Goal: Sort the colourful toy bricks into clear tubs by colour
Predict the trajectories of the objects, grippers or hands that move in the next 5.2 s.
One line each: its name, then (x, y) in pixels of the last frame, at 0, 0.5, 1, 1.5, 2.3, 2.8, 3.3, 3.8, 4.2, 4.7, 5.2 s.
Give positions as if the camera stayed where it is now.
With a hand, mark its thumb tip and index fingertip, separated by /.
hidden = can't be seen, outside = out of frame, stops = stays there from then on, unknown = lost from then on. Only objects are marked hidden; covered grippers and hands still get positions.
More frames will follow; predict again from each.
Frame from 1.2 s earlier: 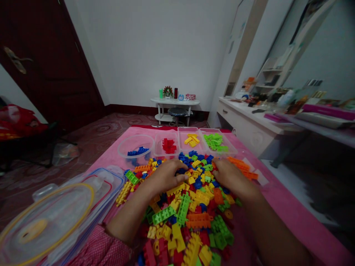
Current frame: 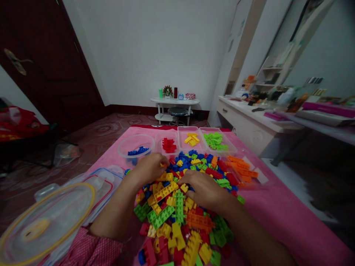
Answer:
red toy bricks: hidden hidden (208, 173) (203, 163) (166, 141) hidden hidden hidden hidden hidden hidden
left hand: (163, 168)/(169, 167) (170, 175)/(179, 177) (177, 175)/(177, 173) (180, 170)/(180, 169) (168, 134)/(171, 135) (176, 152)/(179, 151) (173, 172)/(179, 170) (170, 161)/(173, 159) (170, 163)/(172, 163) (183, 164)/(187, 164) (187, 172)/(188, 168)
right hand: (191, 191)/(180, 184) (212, 168)/(210, 162) (211, 177)/(210, 172) (201, 166)/(198, 160) (201, 153)/(202, 142) (197, 168)/(191, 164) (191, 174)/(180, 175) (189, 177)/(182, 179) (187, 176)/(182, 176) (193, 158)/(189, 156) (191, 161)/(187, 162)

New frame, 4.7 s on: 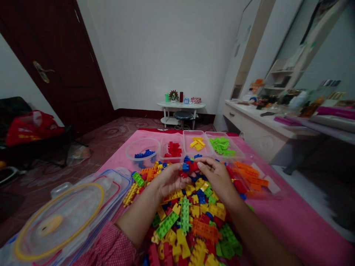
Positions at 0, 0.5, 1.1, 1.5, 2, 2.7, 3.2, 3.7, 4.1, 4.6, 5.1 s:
red toy bricks: (190, 168) (186, 170) (186, 168) (176, 147) hidden hidden hidden hidden hidden hidden hidden
blue toy bricks: hidden hidden hidden hidden hidden (182, 171) (175, 171) (178, 172) (181, 172) (185, 173) (184, 175)
left hand: (188, 168)/(193, 168) (192, 177)/(194, 172) (197, 171)/(196, 164) (179, 147)/(178, 138) (192, 185)/(195, 181) (185, 157)/(190, 163) (183, 160)/(184, 161) (183, 164)/(184, 166) (184, 180)/(186, 177) (189, 163)/(191, 169) (189, 167)/(189, 167)
right hand: (199, 163)/(194, 161) (197, 166)/(192, 166) (197, 165)/(193, 169) (222, 152)/(218, 149) (205, 199)/(196, 186) (194, 171)/(188, 158) (198, 181)/(191, 177) (197, 185)/(189, 175) (195, 185)/(188, 173) (198, 174)/(192, 166) (195, 173)/(193, 168)

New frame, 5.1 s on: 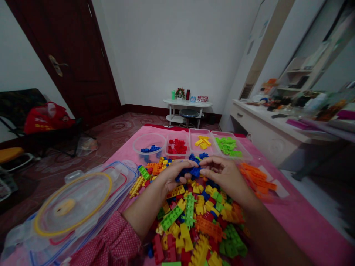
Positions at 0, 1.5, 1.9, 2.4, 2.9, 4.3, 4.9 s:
orange toy bricks: hidden hidden (201, 174) (213, 166) (201, 167) hidden hidden
left hand: (196, 164)/(195, 165) (164, 178)/(170, 176) (194, 171)/(194, 171) (176, 168)/(177, 165) (194, 163)/(195, 168) (155, 166)/(159, 163) (196, 166)/(196, 161)
right hand: (202, 170)/(200, 166) (193, 198)/(190, 200) (194, 177)/(190, 165) (208, 166)/(205, 162) (200, 172)/(196, 158) (228, 174)/(221, 171) (205, 164)/(199, 161)

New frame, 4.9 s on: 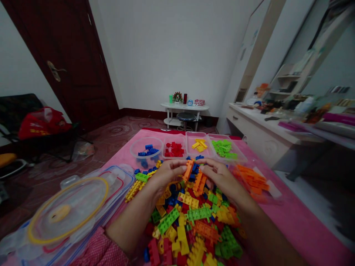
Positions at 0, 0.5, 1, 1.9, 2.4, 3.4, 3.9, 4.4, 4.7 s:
long orange toy bricks: (195, 177) (212, 170) hidden hidden hidden hidden hidden hidden hidden
yellow toy bricks: (188, 200) (188, 200) (188, 200) (184, 180) (176, 179) (179, 166) (185, 172) hidden hidden
left hand: (191, 168)/(191, 163) (195, 171)/(191, 166) (192, 178)/(192, 175) (192, 171)/(195, 171) (176, 172)/(180, 173) (180, 169)/(181, 164) (190, 162)/(194, 162) unknown
right hand: (200, 167)/(195, 164) (214, 161)/(211, 155) unknown

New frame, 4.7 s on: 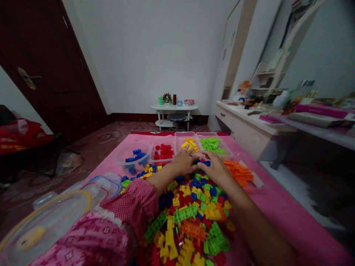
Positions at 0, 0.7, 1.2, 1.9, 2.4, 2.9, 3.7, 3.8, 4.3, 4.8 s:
blue toy bricks: hidden hidden hidden (162, 179) (166, 179) (167, 184) hidden hidden hidden hidden
green toy bricks: hidden hidden hidden hidden hidden hidden (184, 190) (188, 182) stops
left hand: (200, 167)/(200, 158) (195, 172)/(194, 165) (173, 189)/(179, 173) (150, 173)/(159, 171) (165, 167)/(167, 175) (172, 171)/(175, 172) (169, 175)/(173, 167) (176, 187)/(181, 176) (147, 173)/(155, 168) (133, 177)/(134, 177)
right hand: (200, 162)/(200, 152) (195, 168)/(194, 161) (180, 183)/(174, 167) (174, 190)/(167, 179) (176, 184)/(170, 178) (176, 180)/(169, 165) (185, 194)/(179, 190) (187, 184)/(182, 180) (188, 178)/(184, 178) (188, 184)/(186, 179)

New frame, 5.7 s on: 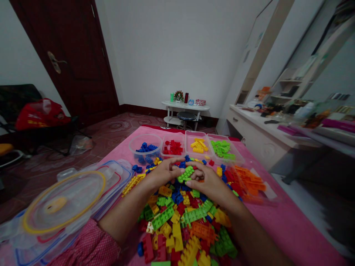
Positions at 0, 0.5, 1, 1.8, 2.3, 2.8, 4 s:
green toy bricks: (186, 174) (211, 156) hidden hidden hidden hidden hidden
green toy bricks: hidden hidden hidden (188, 173) (191, 168) (189, 165) (223, 149)
long green toy brick: (163, 217) (163, 217) (163, 217) (163, 217) (159, 226) (178, 164) hidden
left hand: (189, 170)/(187, 161) (187, 168)/(187, 163) (187, 174)/(190, 172) (171, 189)/(172, 187) (175, 210)/(179, 210) (176, 158)/(174, 154) (178, 167)/(181, 165)
right hand: (188, 182)/(186, 166) (207, 161)/(211, 156) (212, 160)/(211, 158) (189, 180)/(189, 175) (193, 175)/(191, 170) (184, 173)/(184, 169) (224, 139)/(227, 139)

